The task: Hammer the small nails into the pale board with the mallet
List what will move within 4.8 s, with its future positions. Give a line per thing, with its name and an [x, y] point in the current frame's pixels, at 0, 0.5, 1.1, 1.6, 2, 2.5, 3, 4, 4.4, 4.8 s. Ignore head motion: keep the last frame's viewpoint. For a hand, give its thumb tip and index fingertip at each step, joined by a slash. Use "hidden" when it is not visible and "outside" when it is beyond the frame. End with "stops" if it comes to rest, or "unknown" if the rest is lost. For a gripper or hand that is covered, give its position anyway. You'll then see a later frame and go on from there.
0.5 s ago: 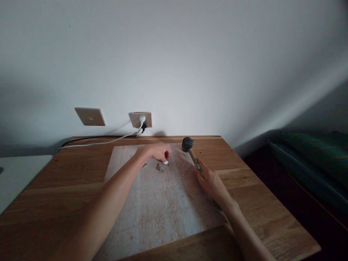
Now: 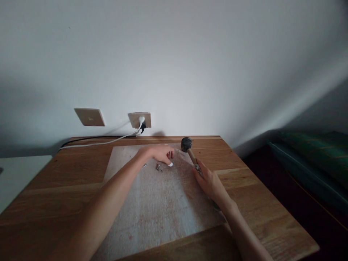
rubber mallet with wooden handle: [197, 166] [197, 166] [197, 166] [196, 166] [194, 166] [189, 167] [200, 165] [200, 168] stops
small metal nail: [172, 163] [173, 154] [171, 151] stops
left hand: [169, 165]/[172, 160] [168, 155]/[175, 156] [168, 151]/[172, 152] [168, 153]/[174, 154] [168, 153]/[174, 147] [166, 153]/[173, 143] [168, 151]/[173, 145] [160, 155]/[164, 156] [161, 153]/[164, 156] [161, 153]/[168, 152]
right hand: [194, 167]/[191, 160] [194, 168]/[191, 159] [195, 168]/[192, 159] [195, 168]/[193, 160] [190, 169]/[189, 160] [185, 169]/[184, 160] [194, 166]/[193, 162] stops

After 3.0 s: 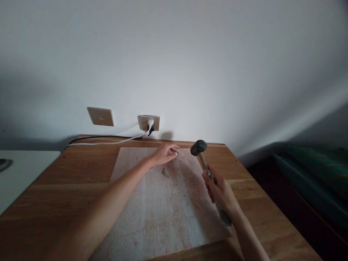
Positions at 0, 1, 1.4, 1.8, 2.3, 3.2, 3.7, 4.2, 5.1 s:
rubber mallet with wooden handle: [208, 173] [207, 175] [206, 176] [207, 176] [206, 176] [204, 169] [188, 173] [186, 177] [205, 171]
left hand: [175, 155]/[181, 150] [166, 159]/[170, 160] [168, 157]/[170, 160] [167, 157]/[174, 156] [167, 155]/[172, 155] [167, 158]/[173, 152] [165, 158]/[174, 148] [164, 157]/[173, 149] [160, 171]/[165, 174]
right hand: [203, 173]/[200, 168] [203, 176]/[202, 170] [203, 175]/[202, 170] [204, 175]/[202, 170] [204, 176]/[202, 169] [199, 170]/[197, 164] [184, 176]/[184, 165] [184, 178]/[182, 168] [200, 171]/[197, 168]

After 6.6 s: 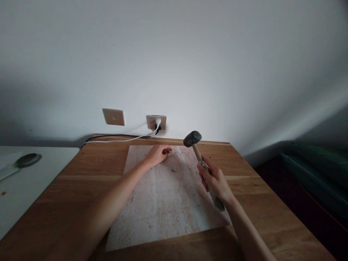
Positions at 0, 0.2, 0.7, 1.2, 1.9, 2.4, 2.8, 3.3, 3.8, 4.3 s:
rubber mallet with wooden handle: [203, 164] [188, 168] [188, 169] [187, 170] [197, 174] [197, 174] [197, 174] [197, 174] [196, 174] [187, 163]
small metal nail: hidden hidden hidden hidden hidden [175, 168] [163, 151] stops
left hand: [166, 154]/[172, 152] [166, 154]/[172, 146] [165, 154]/[171, 144] [165, 154]/[171, 145] [168, 168]/[176, 171] [172, 168]/[175, 173] [161, 151]/[165, 151] [160, 153]/[164, 152] [160, 154]/[164, 154] [160, 155]/[165, 149]
right hand: [198, 165]/[197, 157] [186, 170]/[185, 161] [184, 171]/[182, 163] [183, 171]/[182, 163] [194, 178]/[189, 169] [195, 178]/[189, 170] [194, 178]/[189, 169] [194, 178]/[189, 169] [194, 178]/[189, 170] [182, 167]/[181, 157]

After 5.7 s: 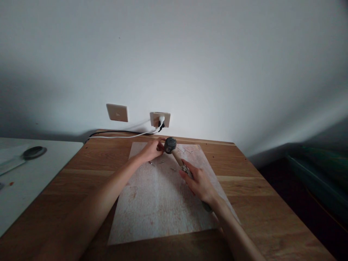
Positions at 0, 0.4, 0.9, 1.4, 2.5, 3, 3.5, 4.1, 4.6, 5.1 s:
rubber mallet with wooden handle: [184, 167] [194, 173] [194, 173] [195, 173] [191, 168] [179, 166] [178, 165] [187, 174] stops
small metal nail: hidden [172, 168] [166, 152] [161, 150] stops
small metal nail: [151, 163] [151, 163] [151, 163] [151, 163] [151, 163] hidden hidden [160, 161] [152, 147] [153, 150]
left hand: [161, 152]/[167, 142] [168, 169]/[172, 169] [163, 155]/[170, 156] [158, 151]/[161, 151] [158, 152]/[162, 146] [155, 152]/[163, 143] [155, 152]/[162, 144] [158, 161]/[160, 161] [151, 148]/[155, 148] [152, 150]/[155, 150]
right hand: [180, 170]/[178, 161] [192, 176]/[188, 168] [191, 177]/[186, 168] [192, 177]/[187, 168] [187, 171]/[184, 161] [174, 169]/[171, 160] [174, 168]/[172, 159] [183, 177]/[181, 169] stops

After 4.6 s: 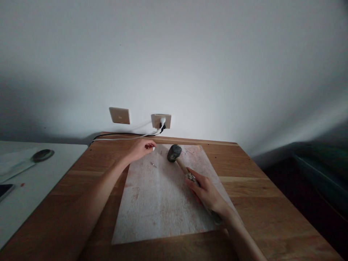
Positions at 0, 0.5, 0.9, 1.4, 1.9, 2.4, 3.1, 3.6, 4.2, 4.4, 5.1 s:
rubber mallet with wooden handle: [189, 175] [190, 175] [191, 175] [178, 166] [180, 165] [185, 172] [187, 176] [186, 176] [186, 175] [180, 169] [173, 165]
small metal nail: [154, 165] [154, 165] [154, 165] hidden hidden hidden [146, 147] [150, 151] [151, 152] [151, 152] [149, 151]
left hand: [153, 149]/[157, 149] [154, 151]/[157, 151] [154, 152]/[158, 153] [152, 153]/[159, 143] [152, 154]/[159, 143] [152, 153]/[153, 150] [143, 150]/[147, 150] [146, 153]/[150, 155] [148, 153]/[153, 151] [147, 154]/[151, 151] [146, 153]/[154, 141]
right hand: [186, 178]/[185, 169] [186, 179]/[185, 170] [185, 178]/[183, 170] [170, 168]/[168, 161] [169, 169]/[169, 159] [174, 175]/[174, 166] [178, 179]/[178, 169] [179, 179]/[178, 169] [176, 177]/[176, 168] [169, 173]/[169, 163] [160, 169]/[160, 160]

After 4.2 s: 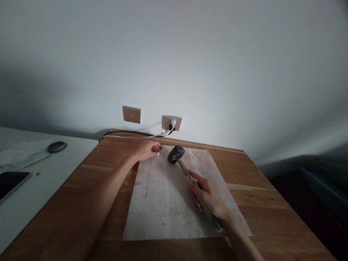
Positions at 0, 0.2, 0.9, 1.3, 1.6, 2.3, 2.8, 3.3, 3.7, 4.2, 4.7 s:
rubber mallet with wooden handle: [191, 178] [186, 172] [179, 167] [179, 168] [189, 179] [192, 196] [192, 196] [258, 203] [265, 204] stops
pale wooden board: [179, 187] [179, 187] [179, 187] [179, 187] [179, 187] [179, 187] [189, 195] [247, 198] [247, 194] stops
left hand: [157, 153]/[162, 151] [156, 154]/[160, 152] [155, 153]/[163, 142] [154, 153]/[163, 142] [157, 154]/[162, 145] [153, 147]/[153, 143] [157, 147]/[155, 147] [200, 158]/[200, 152] [181, 179]/[180, 182] [184, 193]/[175, 194] [184, 196]/[173, 196]
right hand: [186, 180]/[185, 170] [180, 175]/[178, 165] [171, 170]/[169, 161] [172, 170]/[170, 161] [182, 177]/[184, 163] [199, 202]/[193, 192] [219, 230]/[221, 204] [277, 225]/[271, 209] [248, 231]/[245, 241] [176, 224]/[177, 233] [177, 225]/[178, 235]

